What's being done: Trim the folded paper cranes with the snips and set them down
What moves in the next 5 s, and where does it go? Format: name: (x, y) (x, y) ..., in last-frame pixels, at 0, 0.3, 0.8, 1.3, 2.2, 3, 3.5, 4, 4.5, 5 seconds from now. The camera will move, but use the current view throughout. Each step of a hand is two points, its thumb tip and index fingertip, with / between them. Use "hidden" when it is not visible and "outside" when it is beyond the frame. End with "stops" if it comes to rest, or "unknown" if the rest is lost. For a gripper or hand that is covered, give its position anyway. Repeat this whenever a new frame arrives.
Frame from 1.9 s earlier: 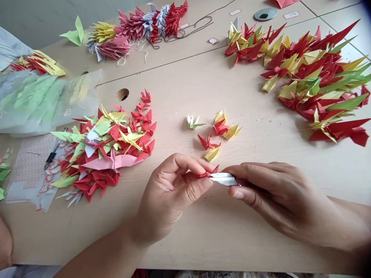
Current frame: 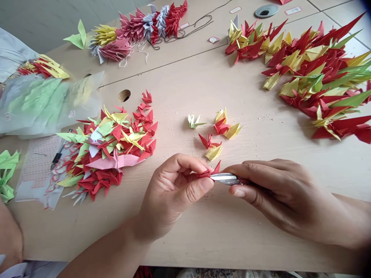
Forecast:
red paper crane: (208, 174) (208, 175) (209, 174) (207, 176) (206, 176) (208, 176) (206, 172) (207, 178) (209, 178) (208, 182)
left hand: (215, 183)/(207, 176) (215, 186)/(207, 178) (215, 182)/(204, 175) (215, 180)/(212, 171) (214, 182)/(211, 170) (218, 185)/(217, 172) (212, 179)/(200, 155) (215, 181)/(210, 182) (213, 181)/(210, 185) (203, 174)/(207, 177)
right hand: (231, 188)/(229, 188) (231, 188)/(229, 187) (230, 187)/(221, 180) (233, 189)/(231, 187) (232, 188)/(227, 181) (234, 193)/(230, 193) (230, 190)/(230, 192) (234, 191)/(231, 194) (235, 192)/(228, 190) (233, 185)/(232, 190)

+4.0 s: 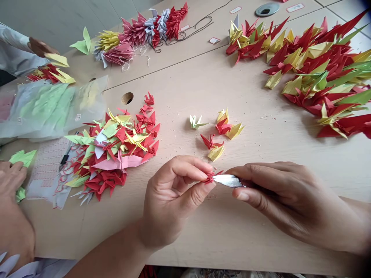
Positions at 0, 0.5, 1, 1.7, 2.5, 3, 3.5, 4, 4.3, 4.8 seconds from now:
red paper crane: (209, 178) (211, 178) (210, 181) (212, 186) (212, 186) (212, 185) (212, 186) stops
left hand: (217, 181)/(212, 182) (215, 181)/(212, 185) (205, 174)/(209, 177) (205, 181)/(217, 180) (207, 176)/(220, 177) (205, 175)/(215, 178) (208, 175)/(216, 180) (208, 176)/(217, 181) stops
right hand: (236, 191)/(234, 194) (237, 192)/(230, 190) (235, 185)/(234, 190) (238, 197)/(226, 189) (238, 196)/(232, 190) (235, 193)/(234, 191) (235, 193)/(230, 189) (236, 198)/(224, 186) stops

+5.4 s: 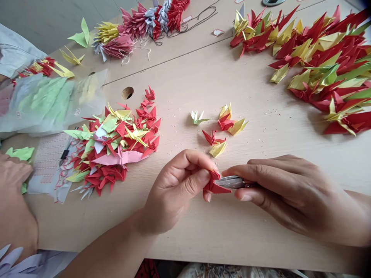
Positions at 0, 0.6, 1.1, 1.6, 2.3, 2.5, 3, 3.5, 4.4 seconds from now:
right hand: (238, 194)/(225, 182) (242, 195)/(227, 185) (238, 194)/(225, 183) (238, 195)/(225, 184) (237, 193)/(221, 181) (239, 198)/(222, 182) (238, 196)/(227, 185) (237, 195)/(226, 184) (238, 185)/(226, 179)

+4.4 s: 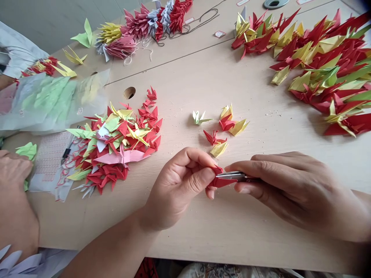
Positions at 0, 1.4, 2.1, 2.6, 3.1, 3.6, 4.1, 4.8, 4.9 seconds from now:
metal thread snips: (242, 177) (245, 173) (245, 176) (251, 187) (249, 189) (249, 186) stops
red paper crane: (217, 179) (226, 182) (206, 182) (210, 185) (213, 186) stops
left hand: (217, 171)/(220, 173) (221, 189)/(223, 196) (222, 191)/(228, 168) (223, 192)/(227, 177) (225, 194)/(233, 180) (223, 190)/(231, 176) (220, 185)/(229, 174) (214, 183)/(229, 176) (216, 182)/(229, 174)
right hand: (239, 184)/(228, 178) (240, 200)/(252, 200) (241, 190)/(239, 202) (238, 205)/(260, 217) (234, 216)/(246, 217) (230, 206)/(231, 209) (227, 202)/(232, 204) stops

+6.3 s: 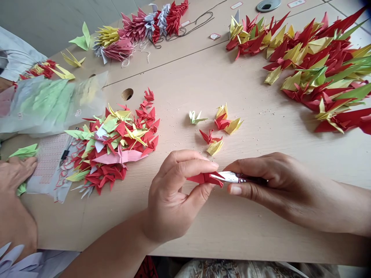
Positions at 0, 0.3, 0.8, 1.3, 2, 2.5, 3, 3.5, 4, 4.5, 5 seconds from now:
metal thread snips: (238, 178) (239, 179) (239, 180) (237, 177) (238, 174) (254, 127) (248, 123) (256, 126) (248, 143) (265, 156) hidden
red paper crane: (207, 178) (206, 179) (207, 179) (205, 178) (203, 166) (211, 182) (195, 192) (192, 180) (218, 208) hidden hidden
left hand: (212, 179)/(220, 168) (213, 180)/(219, 169) (212, 180)/(220, 170) (216, 183)/(219, 167) (216, 170)/(214, 162) (221, 170)/(219, 172) (222, 170)/(209, 174) (221, 170)/(211, 167) (234, 196)/(224, 186) (236, 192)/(218, 166) unknown
right hand: (223, 191)/(228, 197) (222, 197)/(229, 199) (220, 193)/(227, 200) (221, 187)/(221, 184) (224, 187)/(226, 180) (234, 133)/(233, 131) (232, 127)/(231, 115) (235, 130)/(234, 118) (223, 152)/(221, 142) (229, 172)/(232, 179) unknown

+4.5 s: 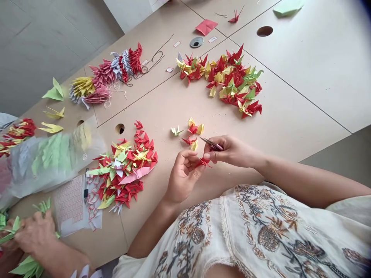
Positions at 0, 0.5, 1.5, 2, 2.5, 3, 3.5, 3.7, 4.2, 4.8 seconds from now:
metal thread snips: (213, 144) (222, 155) (217, 146) (218, 135) (218, 132) (214, 134) (222, 138) (230, 144) (222, 151) (212, 152)
red paper crane: (203, 162) (211, 175) (179, 163) (153, 139) stops
pale green paper crane: (176, 132) (176, 132) (176, 132) (176, 132) (176, 132) (179, 130) (202, 159) (211, 167) (202, 167) (199, 169)
left hand: (205, 165)/(196, 157) (197, 179)/(189, 169) (170, 166)/(167, 163) (159, 148)/(156, 146) (180, 140)/(174, 130) (183, 133)/(180, 130) (209, 178)/(203, 166) (218, 182)/(215, 175) (201, 171)/(195, 172) (200, 176)/(191, 171)
right hand: (199, 157)/(205, 160) (210, 174)/(222, 177) (207, 158)/(218, 163) (205, 143)/(214, 150) (205, 139)/(214, 147) (203, 141)/(203, 145) (210, 147)/(210, 157) (214, 154)/(219, 165) (197, 163)/(210, 171) (193, 171)/(213, 178)

